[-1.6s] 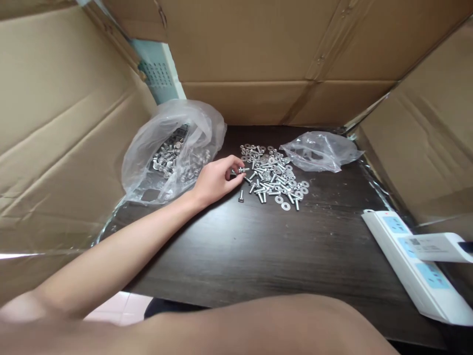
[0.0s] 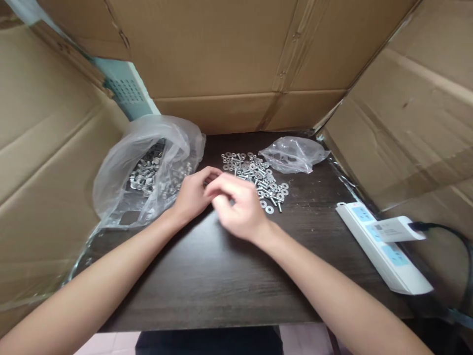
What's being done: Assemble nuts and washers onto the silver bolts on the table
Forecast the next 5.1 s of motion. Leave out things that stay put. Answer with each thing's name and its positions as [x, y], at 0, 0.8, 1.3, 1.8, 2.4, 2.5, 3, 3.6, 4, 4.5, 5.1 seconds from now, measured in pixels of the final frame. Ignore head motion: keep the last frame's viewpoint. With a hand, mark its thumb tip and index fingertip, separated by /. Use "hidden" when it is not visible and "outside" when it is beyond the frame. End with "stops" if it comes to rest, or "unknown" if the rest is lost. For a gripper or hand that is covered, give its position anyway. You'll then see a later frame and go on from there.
right hand: [216, 196]/[204, 205] [221, 193]/[219, 192] [221, 193]/[219, 192] [221, 191]/[219, 191] [223, 188]/[220, 191] [224, 188]/[220, 190] [223, 188]/[220, 190] [222, 189]/[220, 192] [225, 190]/[220, 193] [222, 190]/[219, 192] [226, 191]/[213, 186]

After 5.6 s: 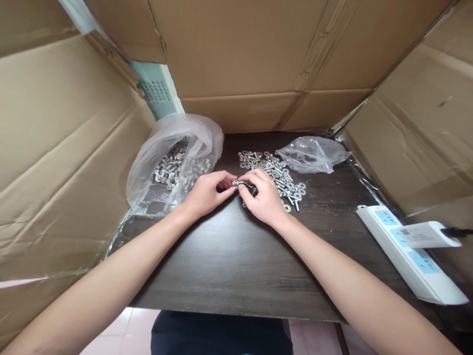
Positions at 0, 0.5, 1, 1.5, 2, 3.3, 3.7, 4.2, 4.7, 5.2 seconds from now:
right hand: [241, 184]/[237, 184] [241, 184]/[239, 187] [240, 184]/[240, 190] [242, 182]/[243, 191] stops

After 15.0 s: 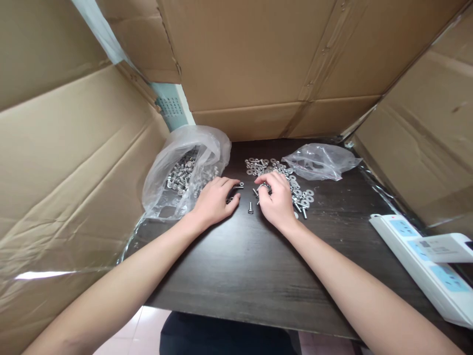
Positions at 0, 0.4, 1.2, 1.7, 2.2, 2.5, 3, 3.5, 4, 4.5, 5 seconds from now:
left hand: [238, 194]/[240, 184] [235, 193]/[239, 190] [242, 190]/[244, 187] [237, 183]/[238, 178] [236, 183]/[239, 179] [236, 184]/[238, 179] [234, 186]/[239, 180] [233, 190]/[241, 184] [236, 192]/[244, 187] [236, 191]/[243, 186] [239, 189]/[241, 178]
right hand: [264, 186]/[257, 186] [279, 178]/[270, 181] [251, 170]/[248, 173] [248, 178]/[248, 178] [251, 178]/[250, 178] [257, 179]/[257, 181] [259, 178]/[254, 173] [255, 182]/[251, 181] [256, 181]/[251, 176] [256, 183]/[250, 184] [248, 189]/[241, 185]

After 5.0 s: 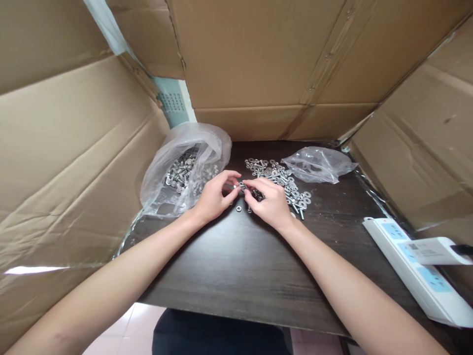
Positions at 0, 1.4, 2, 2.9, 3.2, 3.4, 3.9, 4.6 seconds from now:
silver bolt: [239, 186] [234, 177] [236, 181] [242, 188] stops
flat silver washer: [242, 185] [234, 177] [235, 181] [240, 187] stops
left hand: [239, 189]/[241, 178] [232, 176]/[228, 171] [235, 184]/[233, 172] [241, 187]/[236, 181] [242, 187]/[237, 182] [243, 189]/[238, 183] [242, 187]/[237, 181] [242, 187]/[235, 180]
right hand: [247, 189]/[240, 186] [241, 210]/[239, 210] [246, 193]/[239, 192] [245, 190]/[238, 187] stops

